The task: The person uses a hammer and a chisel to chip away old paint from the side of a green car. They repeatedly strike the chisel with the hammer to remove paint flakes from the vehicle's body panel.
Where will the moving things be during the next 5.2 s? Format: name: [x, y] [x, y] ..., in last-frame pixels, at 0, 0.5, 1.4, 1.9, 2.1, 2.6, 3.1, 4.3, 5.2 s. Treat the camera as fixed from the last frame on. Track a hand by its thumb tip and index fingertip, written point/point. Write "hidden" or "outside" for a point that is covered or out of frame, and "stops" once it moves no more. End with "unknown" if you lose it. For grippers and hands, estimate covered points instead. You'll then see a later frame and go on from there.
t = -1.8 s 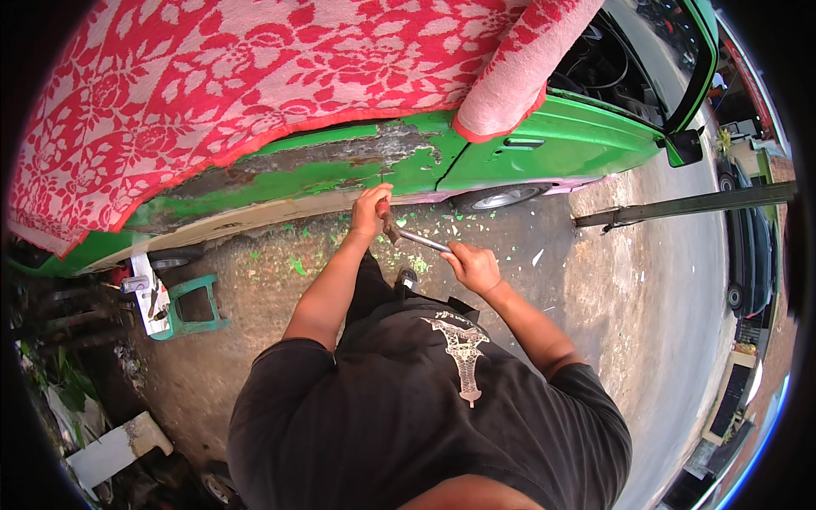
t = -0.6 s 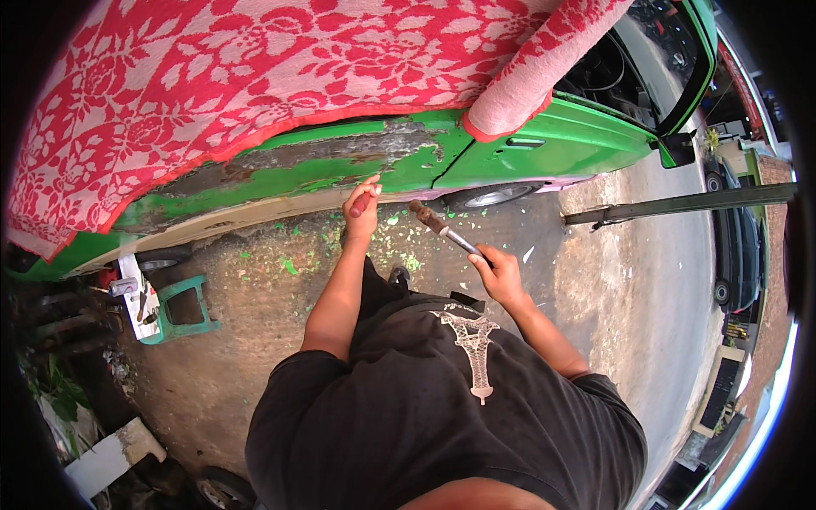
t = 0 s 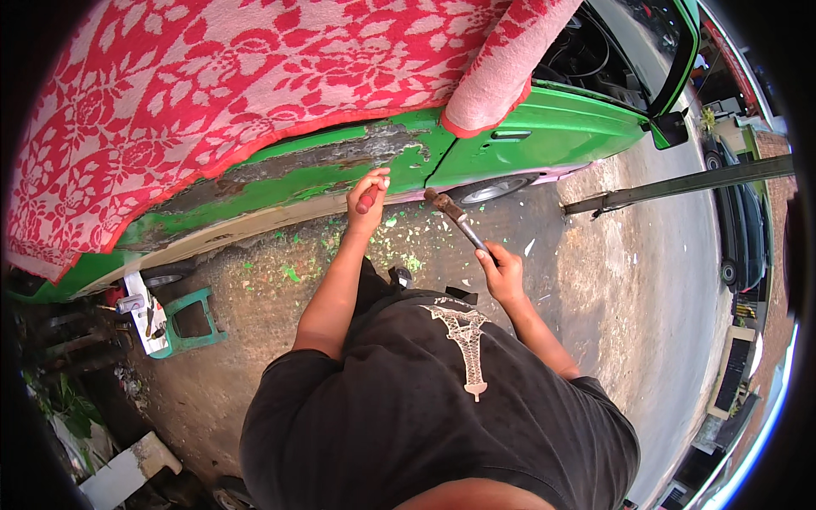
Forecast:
metal-handled hammer: [462, 223] [468, 221] [445, 245] [467, 233] [477, 222] [473, 222] [472, 223] [478, 222] [453, 264]
red-handled chisel: [370, 194] [380, 195] [410, 191] [394, 189] [394, 199] [397, 198] [398, 192] [391, 197] [404, 195]
left hand: [388, 183]/[383, 185] [394, 184]/[391, 184] [410, 191]/[412, 179] [395, 191]/[398, 183] [397, 196]/[401, 189] [399, 194]/[404, 186] [399, 190]/[404, 183] [400, 189]/[401, 183] [405, 190]/[410, 181]

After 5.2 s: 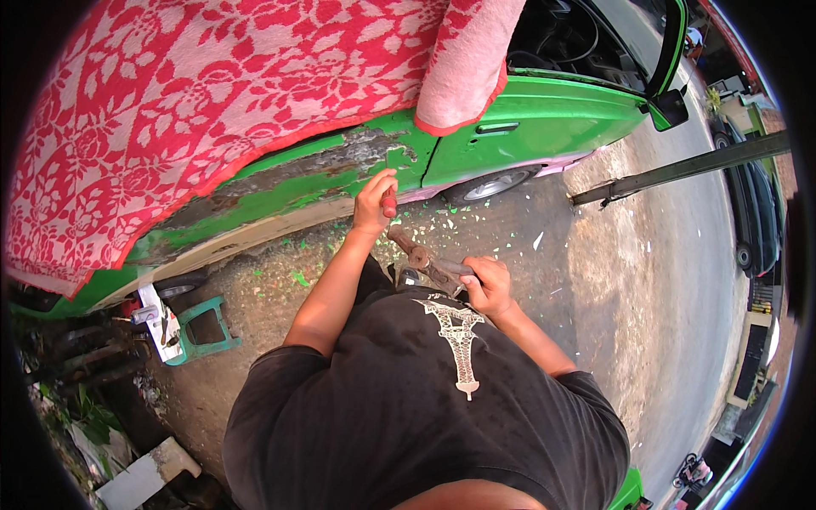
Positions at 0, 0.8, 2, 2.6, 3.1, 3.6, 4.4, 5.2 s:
metal-handled hammer: [436, 264] [427, 226] [448, 222] [434, 237] [446, 226] [450, 222] [419, 238] [444, 229]
red-handled chisel: [389, 198] [384, 185] [389, 196] [377, 198] [372, 194] [375, 193] [389, 192] [383, 196]
right hand: [456, 267]/[461, 260] [452, 254]/[460, 247] [470, 253]/[476, 247] [457, 257]/[462, 250] [465, 254]/[470, 247] [468, 251]/[473, 244] [453, 259]/[459, 252] [468, 256]/[473, 250]

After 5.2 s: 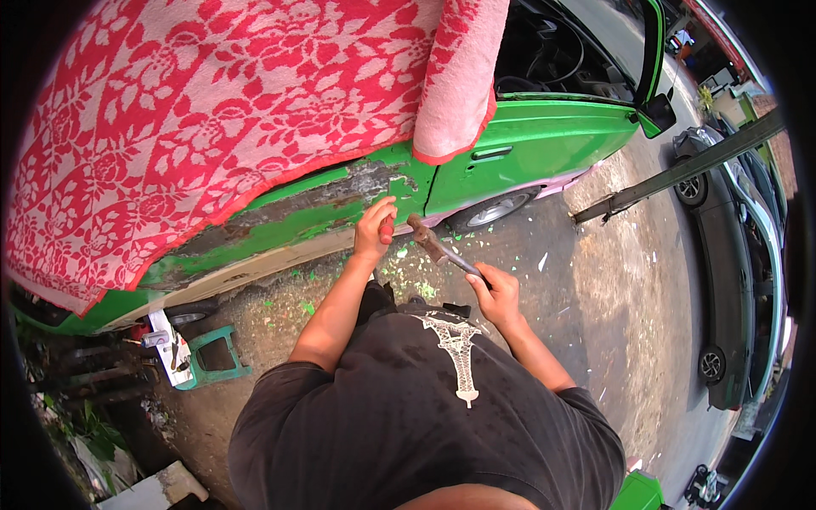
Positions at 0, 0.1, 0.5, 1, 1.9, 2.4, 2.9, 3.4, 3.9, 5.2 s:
metal-handled hammer: [445, 252] [438, 257] [417, 268] [438, 253] [437, 256] [480, 250] [466, 247] [425, 244] [436, 226] [471, 230]
red-handled chisel: [386, 224] [386, 225] [385, 220] [399, 224] [404, 210] [399, 221] [393, 218] [393, 205] [395, 190] [390, 213]
left hand: [389, 221]/[392, 209] [390, 222]/[393, 209] [391, 218]/[393, 208] [396, 219]/[402, 210] [401, 208]/[406, 201] [400, 218]/[402, 213] [394, 218]/[396, 209] [395, 208]/[397, 200] [395, 196]/[400, 189] [392, 212]/[395, 204]
right hand: [468, 277]/[473, 271] [464, 281]/[469, 274] [446, 282]/[453, 274] [463, 280]/[468, 272] [456, 283]/[462, 276] [482, 277]/[486, 272] [476, 279]/[480, 273] [457, 275]/[461, 265] [456, 261]/[460, 253] [482, 266]/[484, 258]

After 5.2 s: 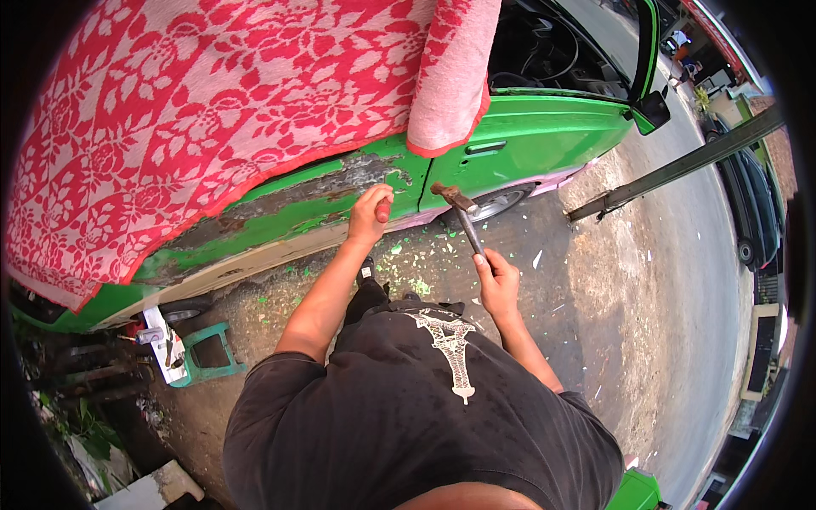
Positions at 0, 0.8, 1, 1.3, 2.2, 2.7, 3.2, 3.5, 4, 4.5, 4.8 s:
metal-handled hammer: [464, 222] [420, 220] [461, 221] [466, 221] [402, 235] [450, 229] [474, 225] [469, 231] [457, 218] [459, 233] [469, 216]
red-handled chisel: [384, 207] [383, 193] [378, 223] [378, 219] [374, 197] [376, 201] [387, 216] [387, 217] [381, 212] [381, 222] [384, 216]
left hand: [386, 205]/[389, 197] [385, 199]/[386, 193] [381, 218]/[383, 213] [384, 211]/[385, 208] [388, 188]/[384, 188] [386, 198]/[385, 193] [389, 212]/[394, 203] [390, 214]/[396, 204] [387, 208]/[393, 199] [383, 223]/[393, 208] [390, 210]/[397, 200]
right hand: [475, 258]/[478, 250] [450, 251]/[452, 244] [469, 255]/[472, 252] [478, 256]/[481, 254] [432, 259]/[437, 252] [464, 256]/[467, 248] [483, 257]/[486, 252] [480, 259]/[482, 255] [470, 252]/[475, 249] [468, 268]/[473, 268] [479, 250]/[481, 249]

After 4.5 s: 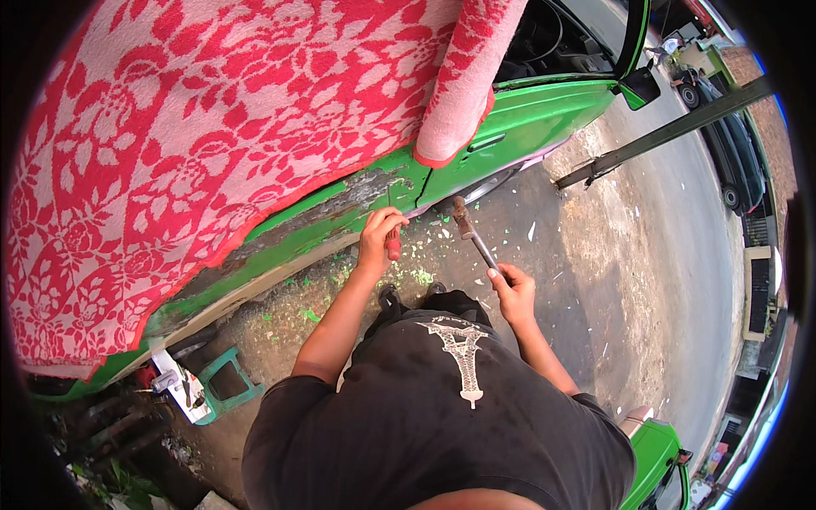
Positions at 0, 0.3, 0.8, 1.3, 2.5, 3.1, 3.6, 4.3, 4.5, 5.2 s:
metal-handled hammer: [474, 237] [483, 220] [494, 217] [504, 213] [488, 223] [487, 227] [480, 267] [474, 231] [491, 231] [464, 240]
red-handled chisel: [393, 236] [396, 230] [410, 225] [406, 228] [431, 231] [425, 228] [423, 224] [425, 213] [427, 219] [422, 212]
left hand: [394, 235]/[404, 220] [401, 222]/[408, 212] [409, 217]/[416, 208] [408, 228]/[418, 212] [442, 222]/[426, 224] [434, 221]/[424, 221] [432, 216]/[422, 217] [433, 208]/[424, 207] stops
right hand: [489, 271]/[491, 269] [497, 253]/[497, 250] [519, 240]/[517, 235] [528, 230]/[526, 226] [515, 248]/[516, 243] [513, 252]/[515, 246] [502, 269]/[506, 260] [502, 250]/[504, 246] [513, 252]/[512, 248] [500, 255]/[503, 250]

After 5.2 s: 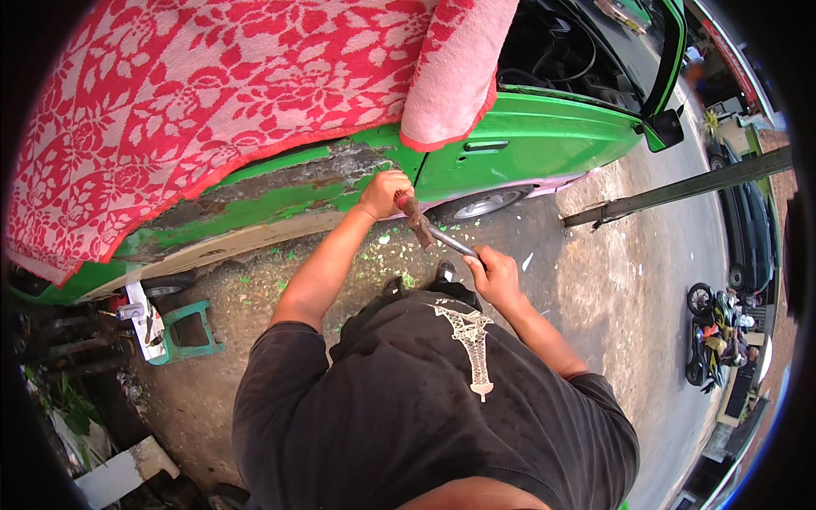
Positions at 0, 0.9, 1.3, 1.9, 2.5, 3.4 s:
metal-handled hammer: [435, 233] [469, 225] [435, 219] [473, 222] stops

